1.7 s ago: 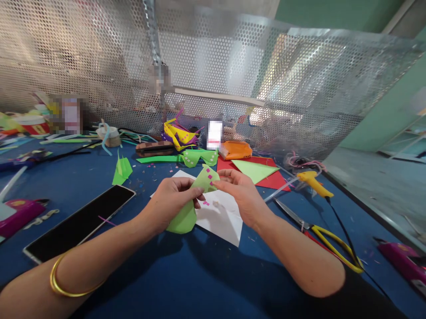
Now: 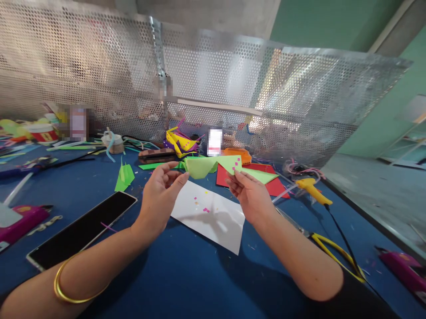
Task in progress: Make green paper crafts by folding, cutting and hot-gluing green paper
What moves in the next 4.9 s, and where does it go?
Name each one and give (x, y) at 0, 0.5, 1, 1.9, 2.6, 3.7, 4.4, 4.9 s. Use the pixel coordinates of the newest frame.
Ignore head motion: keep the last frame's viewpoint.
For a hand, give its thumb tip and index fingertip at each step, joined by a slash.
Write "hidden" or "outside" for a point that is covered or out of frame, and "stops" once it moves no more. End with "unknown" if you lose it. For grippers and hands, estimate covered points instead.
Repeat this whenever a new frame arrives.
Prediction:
light green folded paper glasses with pink dots: (214, 162) (203, 167) (198, 165) (216, 189) (214, 194) (231, 220) (221, 210) (219, 211)
yellow hot glue gun: (311, 189) (311, 189) (311, 189) (310, 185) (331, 168) (256, 198) (248, 232) (246, 231)
left hand: (190, 173)/(180, 164) (183, 170)/(174, 165) (178, 167)/(171, 158) (195, 180)/(194, 177) (197, 184)/(193, 186) (217, 206)/(221, 210) (212, 198)/(216, 203) (212, 200)/(216, 204)
right hand: (235, 171)/(236, 172) (223, 180)/(224, 182) (231, 189)/(230, 189) (312, 196)/(312, 191) (314, 171)/(311, 170) (243, 205)/(241, 205) (230, 236)/(247, 235) (228, 237)/(247, 234)

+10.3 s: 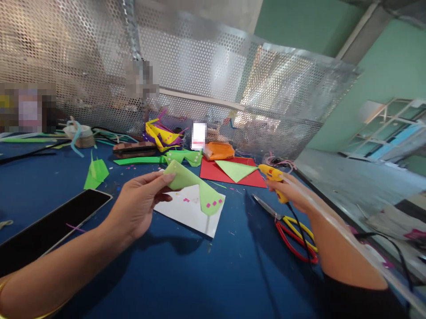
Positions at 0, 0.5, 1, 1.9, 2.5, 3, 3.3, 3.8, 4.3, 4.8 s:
light green folded paper glasses with pink dots: (197, 183) (182, 164) (167, 157) (167, 159) (164, 156) (165, 157) (166, 158) stops
yellow hot glue gun: (274, 176) (283, 178) (284, 182) stops
left hand: (179, 173)/(178, 175) (159, 157)/(158, 156) (145, 152)/(142, 152) (146, 154)/(147, 154) (143, 152)/(142, 152) (143, 153)/(142, 152) (144, 153)/(143, 152) (145, 154)/(145, 154) stops
right hand: (265, 178)/(267, 181) (278, 179)/(284, 180) (193, 200)/(192, 201) (178, 191)/(178, 192) (179, 186)/(177, 189) (178, 187)/(180, 188) (181, 186)/(180, 185) (179, 191)/(179, 192) stops

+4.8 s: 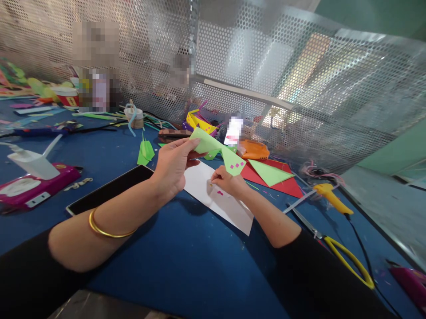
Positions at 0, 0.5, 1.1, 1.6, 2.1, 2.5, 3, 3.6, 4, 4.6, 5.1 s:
light green folded paper glasses with pink dots: (220, 148) (220, 148) (239, 169) (248, 188) (249, 187) (244, 185) (244, 186) (249, 187) (246, 185) (244, 184) (242, 190)
left hand: (202, 140)/(200, 140) (203, 140)/(201, 140) (226, 157)/(222, 160) (239, 179)/(236, 177) (243, 188)/(245, 188) (243, 187)/(246, 188) (244, 190)/(243, 193) (244, 186)/(241, 189) (243, 188)/(242, 191) (241, 182)/(230, 177) (243, 187)/(237, 173)
right hand: (215, 181)/(214, 183) (217, 179)/(214, 181) (266, 164)/(264, 168) (248, 178)/(248, 183) (250, 179)/(249, 184) (246, 183)/(245, 188) (243, 186)/(244, 191) (251, 181)/(250, 185) (244, 184)/(245, 189) (248, 181)/(250, 188) (245, 184)/(248, 189)

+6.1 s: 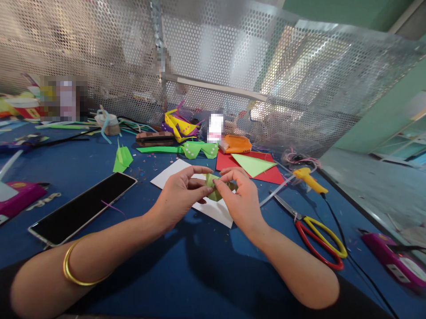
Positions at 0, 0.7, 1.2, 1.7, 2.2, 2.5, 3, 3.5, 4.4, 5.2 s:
left hand: (217, 187)/(213, 173) (217, 184)/(213, 172) (216, 183)/(213, 175) (217, 182)/(213, 175) (215, 180)/(213, 173) (216, 179)/(214, 173) (217, 180)/(214, 173) (218, 181)/(215, 173) (216, 179)/(213, 173) (213, 176)/(210, 170)
right hand: (217, 180)/(220, 186) (220, 177)/(221, 175) (219, 180)/(219, 177) (219, 180)/(219, 177) (219, 180)/(218, 178) (221, 178)/(217, 177) (220, 177)/(214, 180) (221, 178)/(214, 181) (221, 179)/(217, 175) (223, 178)/(220, 171)

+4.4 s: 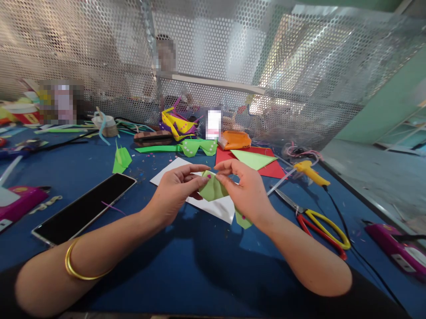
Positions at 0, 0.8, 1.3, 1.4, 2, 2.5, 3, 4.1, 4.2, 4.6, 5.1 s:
light green folded paper glasses with pink dots: (218, 189) (218, 187) (228, 179) (231, 175) (223, 166) stops
yellow hot glue gun: (309, 172) (309, 172) (309, 172) (309, 172) (303, 167) (304, 168) hidden (233, 194) stops
tiny pink paper piece: (209, 176) (209, 175) (209, 168) (205, 163) (197, 157) stops
left hand: (213, 176)/(211, 170) (210, 172)/(207, 167) (213, 179)/(213, 184) (210, 175)/(209, 178) (203, 171)/(201, 170) (203, 172)/(202, 170) (203, 170)/(200, 172) (205, 171)/(208, 172) stops
right hand: (218, 176)/(215, 171) (221, 174)/(217, 168) (232, 161)/(230, 156) (253, 151)/(251, 145) (301, 175)/(304, 171) (304, 174)/(311, 169) unknown

